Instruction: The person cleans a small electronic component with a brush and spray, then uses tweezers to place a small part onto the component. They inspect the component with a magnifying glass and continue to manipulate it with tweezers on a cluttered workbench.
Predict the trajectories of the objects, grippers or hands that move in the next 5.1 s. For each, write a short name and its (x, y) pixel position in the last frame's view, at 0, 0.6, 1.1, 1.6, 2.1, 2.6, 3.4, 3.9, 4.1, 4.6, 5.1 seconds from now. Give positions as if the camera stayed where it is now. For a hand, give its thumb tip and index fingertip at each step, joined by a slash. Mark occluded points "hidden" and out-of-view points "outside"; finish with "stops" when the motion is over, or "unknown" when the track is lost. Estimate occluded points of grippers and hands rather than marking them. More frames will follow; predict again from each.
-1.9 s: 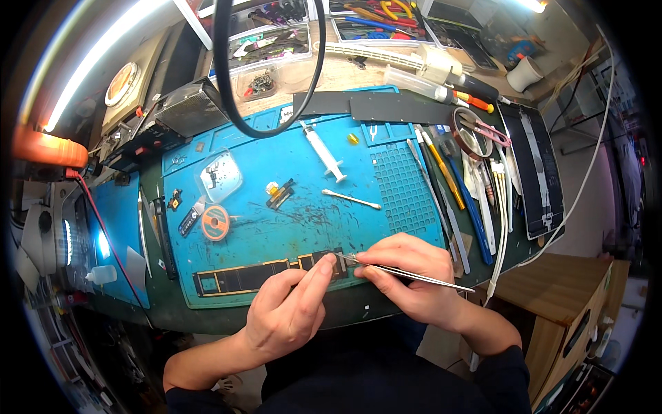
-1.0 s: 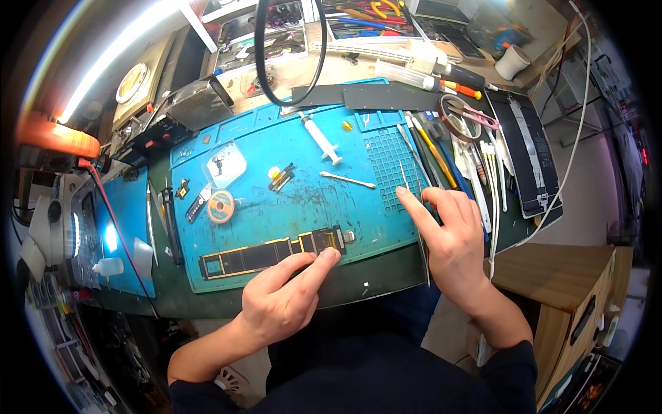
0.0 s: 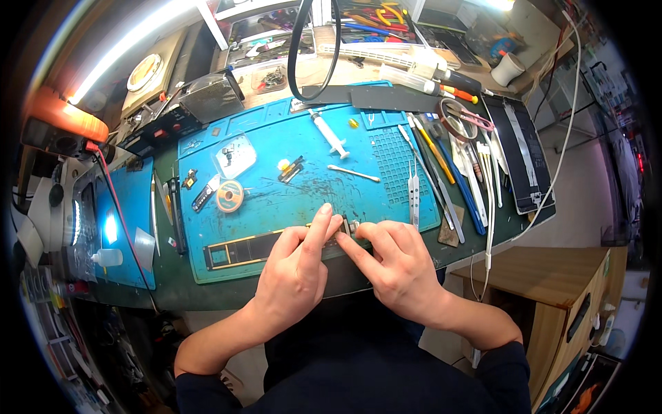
long black logic board with metal connector: (275, 244) (275, 245) (286, 244) (342, 281) (391, 339) (426, 344) (413, 347) (400, 352) (369, 335) (319, 316) (351, 325)
silver tweezers: (414, 195) (414, 195) (414, 195) (414, 195) (414, 195) (414, 195) (414, 195) (414, 195) (414, 195) (437, 170) (435, 182)
left hand: (308, 257)/(327, 207) (323, 252)/(331, 215) (318, 246)/(319, 223) (356, 242)/(348, 220) (406, 294)/(397, 286) (441, 309)/(430, 304) (422, 317)/(419, 304) (394, 319)/(389, 317) (361, 307)/(357, 305) (289, 276)/(292, 275) (330, 279)/(335, 273)
right hand: (368, 260)/(348, 233) (367, 266)/(349, 241) (380, 251)/(381, 222) (372, 242)/(369, 234) (426, 322)/(425, 311) (459, 334)/(453, 325) (440, 333)/(440, 326) (428, 338)/(423, 326) (438, 293)/(439, 278) (446, 187)/(450, 171) (361, 294)/(363, 275)

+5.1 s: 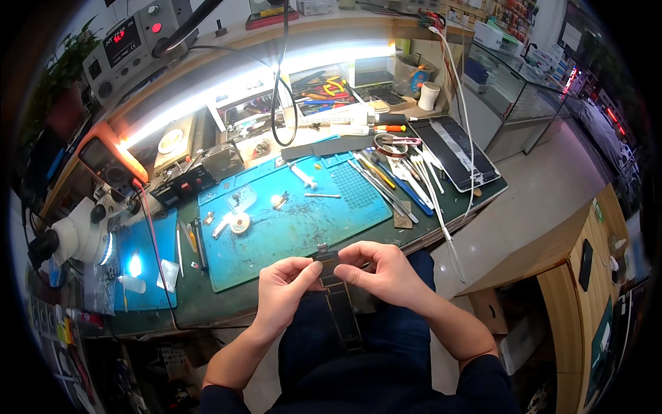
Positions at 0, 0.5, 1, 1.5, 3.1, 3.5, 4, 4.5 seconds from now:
long black logic board with metal connector: (340, 303) (358, 306) (354, 311) (338, 308) (372, 302) (363, 304) (369, 310) (381, 299)
left hand: (316, 266)/(320, 264) (345, 277)/(346, 276) (338, 286)/(344, 279) (326, 288)/(326, 290) (248, 205)/(229, 176) (238, 206)/(222, 178) (282, 206)/(286, 185) (297, 200)/(293, 191)
right hand: (339, 267)/(341, 260) (360, 275)/(361, 276) (359, 281)/(362, 282) (341, 277)/(348, 280) (383, 270)/(389, 273) (372, 273)/(379, 274) (382, 275)/(388, 278) (391, 257)/(395, 262)

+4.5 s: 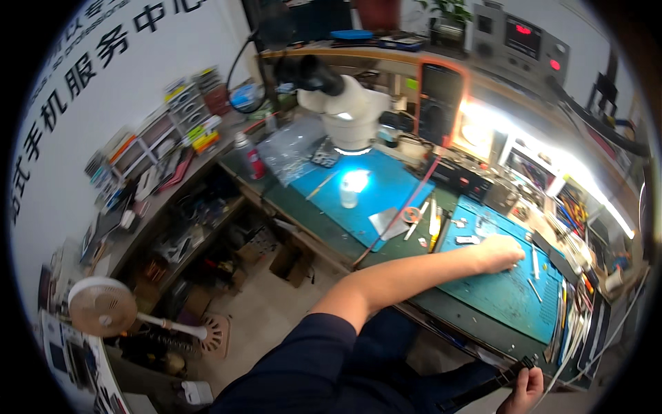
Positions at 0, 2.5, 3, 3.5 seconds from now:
dark gray sheet with black characters: hidden (128, 199) (115, 190) (142, 162)
left hand: (509, 270)/(513, 262) (113, 216)/(116, 210) (117, 198)/(118, 197) (140, 179)/(141, 175)

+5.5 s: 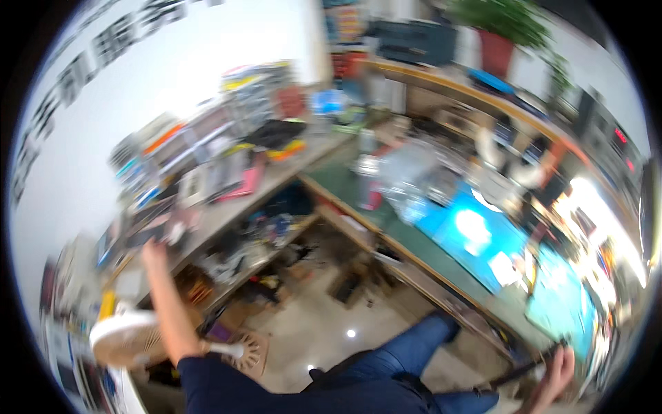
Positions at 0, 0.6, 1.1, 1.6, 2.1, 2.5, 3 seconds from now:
long black logic board with metal connector: (520, 369) (531, 403) outside (559, 410) (563, 400) (563, 397) (563, 412)
open tablet housing with battery: (151, 225) (275, 245) (527, 336) (537, 339) (546, 338) stops
long logic board with gold shield frames: hidden (276, 238) (520, 347) (531, 346) (551, 345) (546, 340) (410, 242)
left hand: (160, 239)/(159, 240) (218, 281)/(224, 262) (515, 307)/(518, 306) (542, 299)/(538, 295) (540, 357)/(549, 338) (539, 348)/(542, 333) (410, 257)/(396, 250)
right hand: (559, 348)/(557, 356) (562, 391)/(560, 396) unknown

